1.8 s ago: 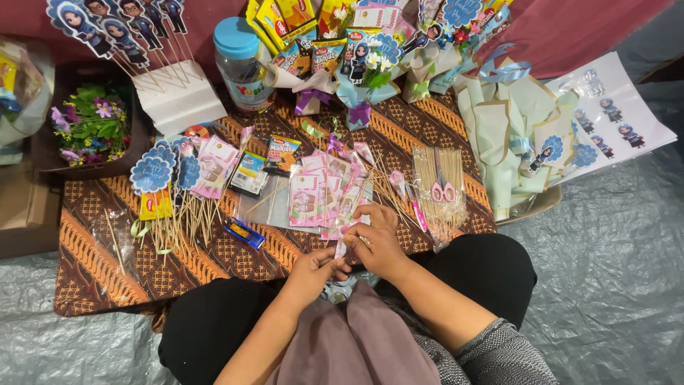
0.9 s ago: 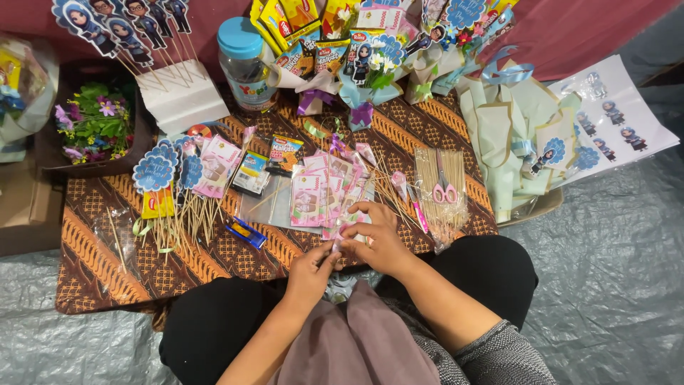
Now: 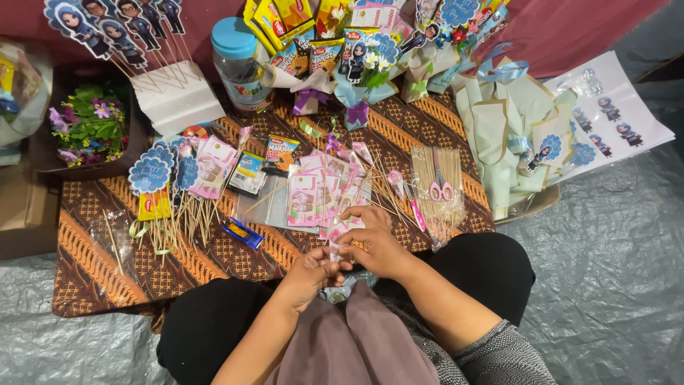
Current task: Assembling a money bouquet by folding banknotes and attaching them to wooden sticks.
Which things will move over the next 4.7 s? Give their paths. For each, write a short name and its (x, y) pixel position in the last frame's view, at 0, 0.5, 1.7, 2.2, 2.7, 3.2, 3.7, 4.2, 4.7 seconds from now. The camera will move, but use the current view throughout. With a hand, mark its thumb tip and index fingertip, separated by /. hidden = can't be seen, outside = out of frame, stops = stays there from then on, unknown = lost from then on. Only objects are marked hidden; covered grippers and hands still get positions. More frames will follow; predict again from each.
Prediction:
pink banknote rolled into a cone: (336, 245) (335, 246) (343, 245) (347, 254) (339, 249) (337, 248) (338, 250) (338, 251) (336, 244)
left hand: (341, 263)/(342, 254) (339, 263)/(338, 254) (345, 261)/(334, 245) (343, 271)/(345, 270) (333, 261)/(334, 267) (334, 259)/(338, 274) (341, 263)/(347, 253) (337, 261)/(347, 252) (341, 267)/(341, 252)
right hand: (340, 252)/(342, 247) (342, 249)/(341, 243) (348, 237)/(352, 238) (347, 243)/(350, 243) (357, 258)/(345, 244) (342, 249)/(349, 245) (340, 244)/(349, 236) (341, 248)/(347, 247) (342, 255)/(343, 250)

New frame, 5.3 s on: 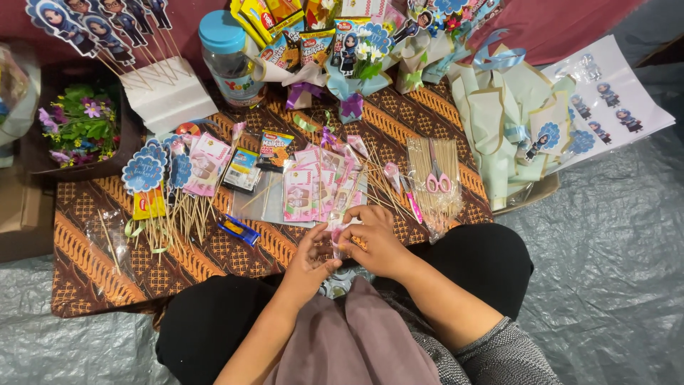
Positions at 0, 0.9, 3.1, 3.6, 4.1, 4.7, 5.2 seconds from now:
pink banknote rolled into a cone: (336, 235) (331, 248) (235, 191) (238, 193) (246, 198) (249, 194) (313, 212)
left hand: (341, 262)/(327, 224) (331, 268)/(327, 265) (230, 201)/(230, 205) (237, 201)/(234, 203) (246, 204)/(244, 205) (247, 199)/(246, 200) (314, 230)/(310, 224)
right hand: (338, 247)/(344, 245) (332, 253)/(330, 238) unknown

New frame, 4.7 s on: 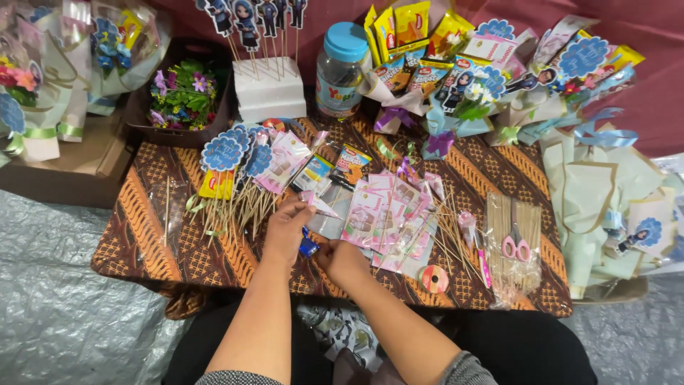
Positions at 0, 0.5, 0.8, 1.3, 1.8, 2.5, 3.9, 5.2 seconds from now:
pink banknote rolled into a cone: (317, 203) (387, 242) (426, 271) (434, 264) (437, 260) (436, 260) (436, 262) (435, 255)
left hand: (314, 208)/(313, 208) (382, 261)/(378, 253) (419, 288)/(416, 286) (421, 274)/(430, 279) (422, 291)/(429, 284) (420, 281)/(426, 273) (424, 289)/(428, 279) (408, 285)/(411, 262)
right hand: (319, 255)/(322, 258) (421, 263)/(426, 234) (425, 279)/(424, 253) (446, 259)/(453, 231) (446, 267)/(458, 238) (463, 261)/(456, 265) (443, 256)/(455, 243) (439, 262)/(438, 262)

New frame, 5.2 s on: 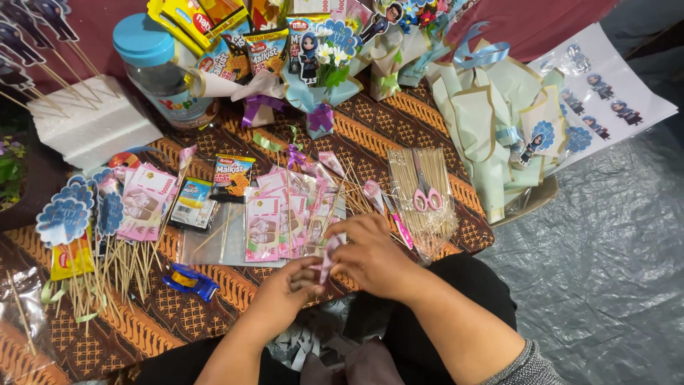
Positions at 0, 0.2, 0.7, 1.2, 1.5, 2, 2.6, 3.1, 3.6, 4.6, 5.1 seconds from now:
pink banknote rolled into a cone: (331, 255) (381, 204) (399, 195) stops
pink banknote in a clear sleeve: (264, 226) (264, 226) (264, 226) (264, 226) (267, 218) (280, 221) (353, 275) (296, 241) (306, 271) (310, 283) (312, 287)
left hand: (320, 290)/(320, 263) (308, 274)/(304, 249) (251, 250)/(256, 240) (276, 259)/(267, 233) (275, 249)/(273, 233) (277, 242)/(279, 236) (298, 274)/(302, 232) (294, 258)/(291, 255) (299, 258)/(306, 256) (294, 262)/(303, 254) (295, 266)/(304, 268)
right hand: (331, 265)/(334, 263) (378, 213)/(381, 211) (290, 253)/(306, 248) (298, 241)/(307, 242) (303, 239)/(316, 239) (331, 210)/(311, 226) (354, 237)/(340, 235) (333, 225)/(330, 257) (312, 252)/(315, 251) (313, 267)/(313, 257) (346, 261)/(316, 260)

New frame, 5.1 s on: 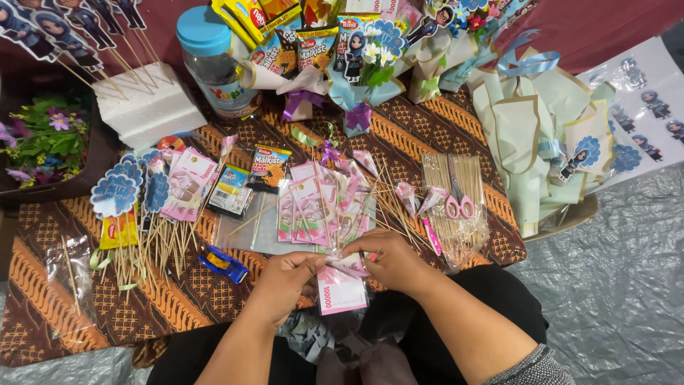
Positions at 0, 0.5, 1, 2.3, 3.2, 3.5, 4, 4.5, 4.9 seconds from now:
pink banknote in a clear sleeve: (342, 281) (350, 277) (354, 264) (346, 252) (351, 249) (349, 252) stops
left hand: (323, 260)/(330, 264) (325, 275)/(335, 250) (328, 263)/(333, 263) (333, 262)/(339, 260) (344, 271)/(342, 262) (346, 274)/(342, 261) (350, 281)/(345, 259) (350, 279)/(342, 257) (348, 280)/(352, 258)
right hand: (373, 261)/(344, 257) (377, 256)/(350, 252) (350, 269)/(347, 259) (352, 254)/(355, 252) (352, 256)/(356, 255) (356, 254)/(353, 252) (352, 255)/(350, 258) (348, 257)/(353, 257) (353, 253)/(355, 255)

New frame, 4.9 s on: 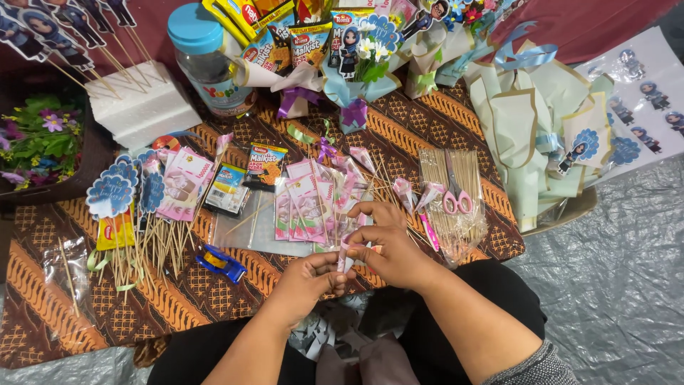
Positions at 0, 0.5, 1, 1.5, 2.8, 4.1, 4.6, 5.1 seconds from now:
left hand: (345, 277)/(349, 254) (343, 272)/(346, 255) (344, 268)/(343, 251) (345, 267)/(340, 246) (328, 256)/(328, 241) (318, 251)/(320, 242) (327, 257)/(331, 250) (333, 268)/(335, 251)
right hand: (348, 249)/(351, 252) (351, 247)/(350, 252) (342, 252)/(343, 253) (345, 253)/(350, 249) (356, 246)/(346, 243) (354, 248)/(357, 247) (365, 251)/(349, 249) (367, 249)/(350, 250)

